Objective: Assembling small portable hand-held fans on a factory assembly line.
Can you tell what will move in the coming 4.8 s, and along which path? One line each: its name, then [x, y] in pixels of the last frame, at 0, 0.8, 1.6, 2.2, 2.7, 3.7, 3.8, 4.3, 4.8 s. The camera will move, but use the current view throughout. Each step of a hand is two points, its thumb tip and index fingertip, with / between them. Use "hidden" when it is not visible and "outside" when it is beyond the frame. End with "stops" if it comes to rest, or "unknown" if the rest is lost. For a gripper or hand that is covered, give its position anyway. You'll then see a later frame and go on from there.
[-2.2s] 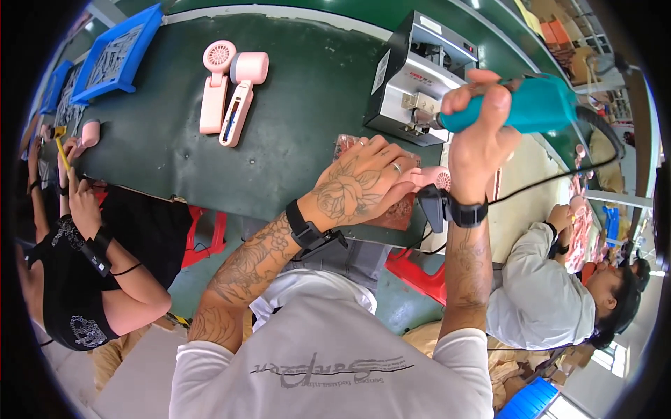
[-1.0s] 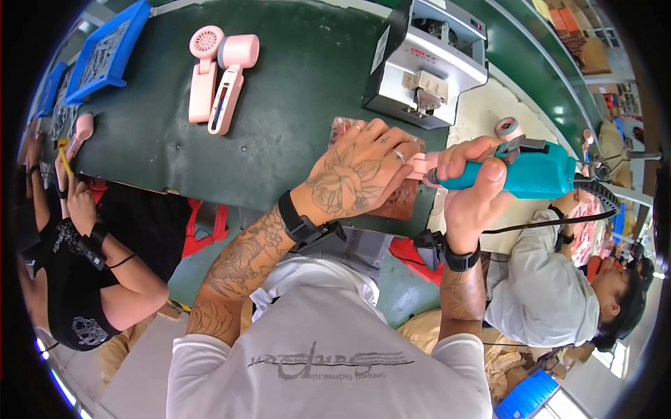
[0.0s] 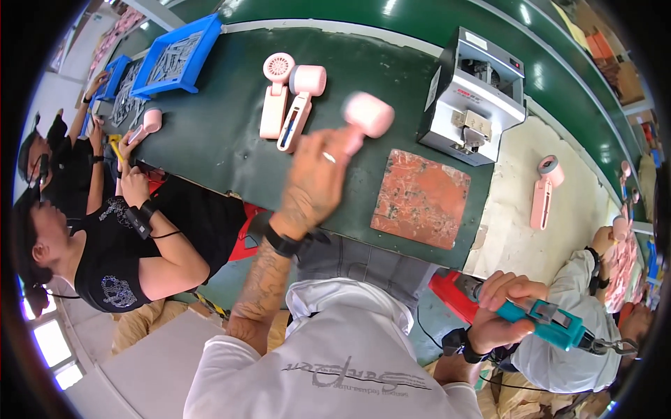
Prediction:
teal electric screwdriver: [535, 317] [551, 335] [543, 236] [526, 209] [517, 144] stops
pink hand-held fan: [353, 136] [289, 103] stops
pink hand-held fan: [544, 191] [544, 188] [435, 221] [421, 214] stops
pink fan handle cover: hidden hidden [420, 254] [428, 250] [438, 253] [459, 261] [459, 262] [451, 257] [440, 266]
left hand: [341, 158]/[353, 135] [550, 202]/[535, 176] [426, 232]/[434, 224] [421, 227]/[440, 217] [410, 214]/[445, 214] [413, 215]/[442, 213] [406, 214]/[438, 209] [407, 216]/[439, 211] [410, 221]/[443, 215]
right hand: [531, 340]/[516, 290] [514, 351]/[512, 298] [522, 231]/[526, 202] [512, 223]/[535, 201] [421, 260]/[450, 230] [447, 253]/[461, 227] [445, 253]/[458, 227] [441, 254]/[453, 227] [423, 255]/[443, 235]

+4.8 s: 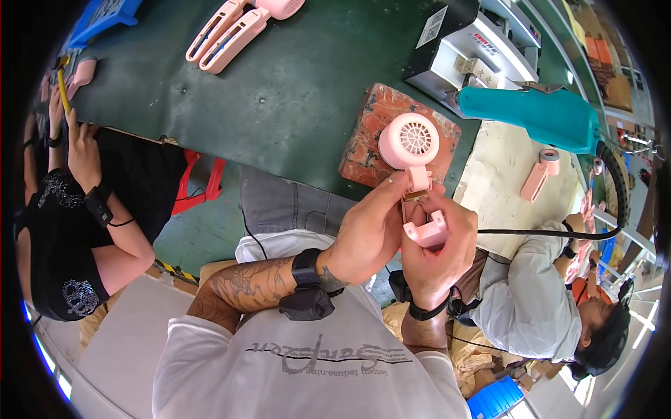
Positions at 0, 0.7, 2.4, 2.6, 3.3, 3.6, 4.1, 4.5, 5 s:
teal electric screwdriver: [529, 113] [529, 113] [529, 113] [529, 113] [529, 117] [542, 212] [550, 235] [589, 179] [561, 85]
pink hand-held fan: [416, 178] [412, 182] [386, 155] [386, 153] [391, 149] [415, 158] [446, 173] [443, 159] [447, 154]
pink fan handle cover: [428, 230] [471, 219] [396, 194] [396, 192] hidden hidden hidden hidden hidden
left hand: [395, 175]/[431, 171] [427, 212]/[434, 178] [393, 155]/[408, 132] [395, 152]/[410, 131] [390, 175]/[386, 137] [406, 179]/[413, 146] [435, 180]/[449, 162] [442, 160]/[444, 140] [440, 172]/[449, 141]
right hand: [407, 215]/[436, 198] [452, 225]/[475, 181] [398, 223]/[394, 213] [400, 223]/[394, 212] [493, 106]/[510, 83] [536, 205]/[535, 165] [561, 254]/[547, 190] [615, 192]/[579, 141] [559, 63]/[521, 54]

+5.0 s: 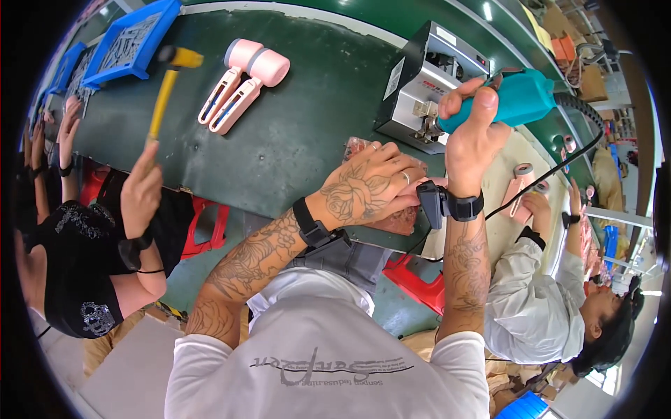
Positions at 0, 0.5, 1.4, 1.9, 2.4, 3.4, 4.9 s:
teal electric screwdriver: [499, 104] [514, 166] [501, 161] [506, 111] [518, 121] [504, 191] [515, 291]
pink hand-held fan: [417, 186] [419, 187] [418, 187] [421, 182] [420, 183] [419, 184] [238, 101]
left hand: [413, 203]/[418, 176] [415, 203]/[421, 173] [412, 202]/[418, 170] [411, 189]/[419, 169] [408, 185]/[420, 168] [406, 185]/[420, 167] [247, 125]/[234, 110]
right hand: [490, 87]/[463, 87] [514, 157]/[479, 136] [491, 152]/[465, 150] [499, 94]/[469, 87] [505, 103]/[479, 92] [506, 193]/[474, 160] [501, 325]/[489, 263]

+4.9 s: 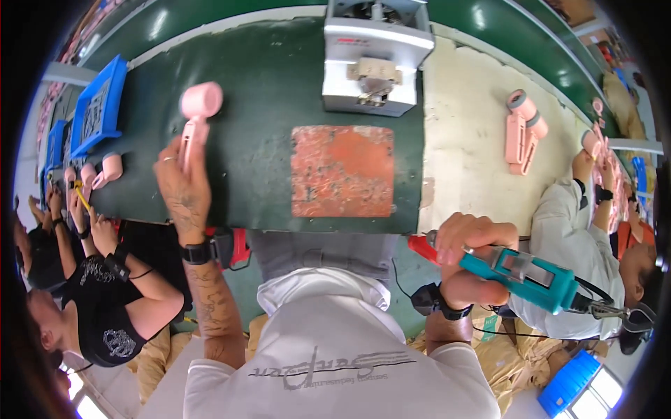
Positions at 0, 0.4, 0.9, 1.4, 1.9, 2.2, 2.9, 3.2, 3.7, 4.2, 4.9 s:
teal electric screwdriver: [519, 275] [524, 288] [514, 277] [525, 193] [428, 33] [431, 39] [463, 105] [457, 104] [455, 91] [427, 32] [470, 136]
pink hand-held fan: [195, 126] [149, 131] stops
pink hand-held fan: [517, 128] [517, 128] [508, 118] [387, 176] [382, 156] stops
left hand: [199, 147]/[185, 137] [516, 162]/[500, 138] [509, 123]/[500, 112] [384, 175]/[380, 161] [380, 174]/[382, 142] [378, 175]/[383, 143] [378, 178]/[380, 140] [381, 178]/[379, 142] [378, 176]/[380, 141] [369, 165]/[382, 142] [365, 164]/[378, 136]
right hand: [498, 325]/[477, 240] [492, 330]/[480, 254] [492, 300]/[481, 238] [574, 226]/[491, 143] [393, 15]/[385, 27] [400, 24]/[388, 37] [438, 94]/[418, 84] [434, 91]/[415, 96] [425, 70]/[410, 82] [387, 18]/[378, 36] [451, 130]/[426, 110]

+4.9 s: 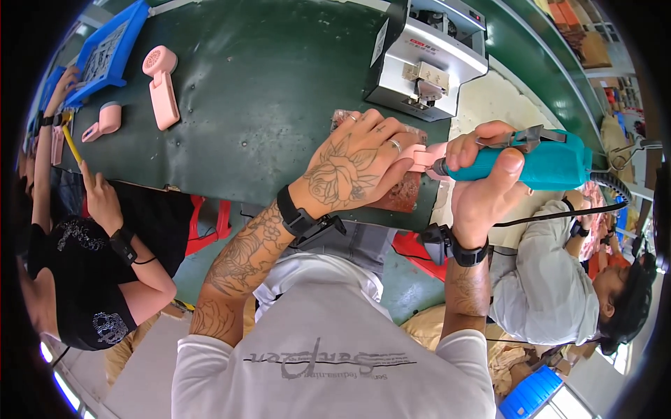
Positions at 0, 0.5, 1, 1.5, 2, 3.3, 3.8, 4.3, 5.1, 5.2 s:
teal electric screwdriver: [519, 162] [509, 161] [540, 285] [528, 284] [522, 293] [522, 106] [514, 138] [507, 134] [498, 63] [505, 80]
pink hand-held fan: [417, 157] [415, 156] [377, 170] [171, 39] stops
pink hand-held fan: hidden hidden [535, 164] [535, 164] [528, 152] [416, 160] stops
left hand: [399, 161]/[417, 137] [402, 161]/[411, 138] [364, 196]/[376, 183] [517, 184]/[511, 163] [528, 156]/[520, 144] [410, 175]/[415, 142] [410, 177]/[413, 145] [410, 175]/[415, 144] [403, 163]/[415, 144] [401, 161]/[416, 141]
right hand: [513, 157]/[479, 128] [492, 150]/[468, 141] [540, 317]/[514, 245] [512, 311]/[492, 250] [503, 314]/[490, 255] [511, 85]/[474, 74] [502, 127]/[472, 107] [488, 118]/[465, 119] [473, 43]/[454, 48] [479, 57]/[456, 60]

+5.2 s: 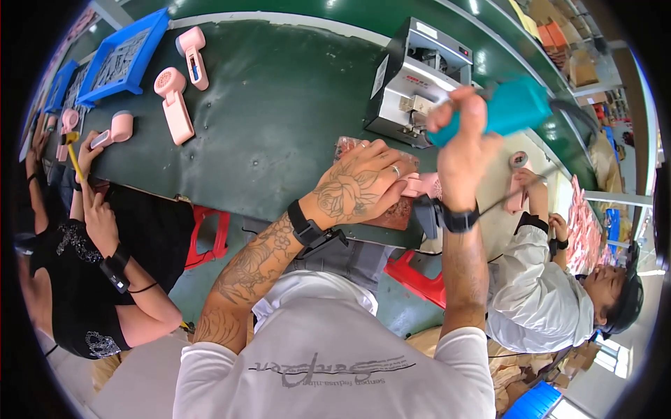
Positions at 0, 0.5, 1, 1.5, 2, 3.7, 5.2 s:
teal electric screwdriver: [491, 112] [498, 185] [494, 185] [490, 188] [517, 287] [519, 124] [493, 160]
pink hand-held fan: [413, 185] [415, 184] [415, 184] [414, 189] [262, 90] [213, 75] [213, 75]
pink hand-held fan: hidden hidden [484, 147] [484, 147] [484, 147] [416, 190] [414, 185]
left hand: [400, 185]/[413, 167] [403, 185]/[414, 168] [402, 187]/[415, 170] [402, 193]/[416, 177] [306, 130]/[310, 104] [410, 194]/[407, 174] [408, 201]/[411, 172]
right hand: [469, 94]/[450, 97] [489, 178]/[466, 155] [482, 178]/[459, 171] [479, 182]/[459, 175] [511, 307]/[493, 259] [516, 109]/[482, 92] [478, 146]/[457, 145]

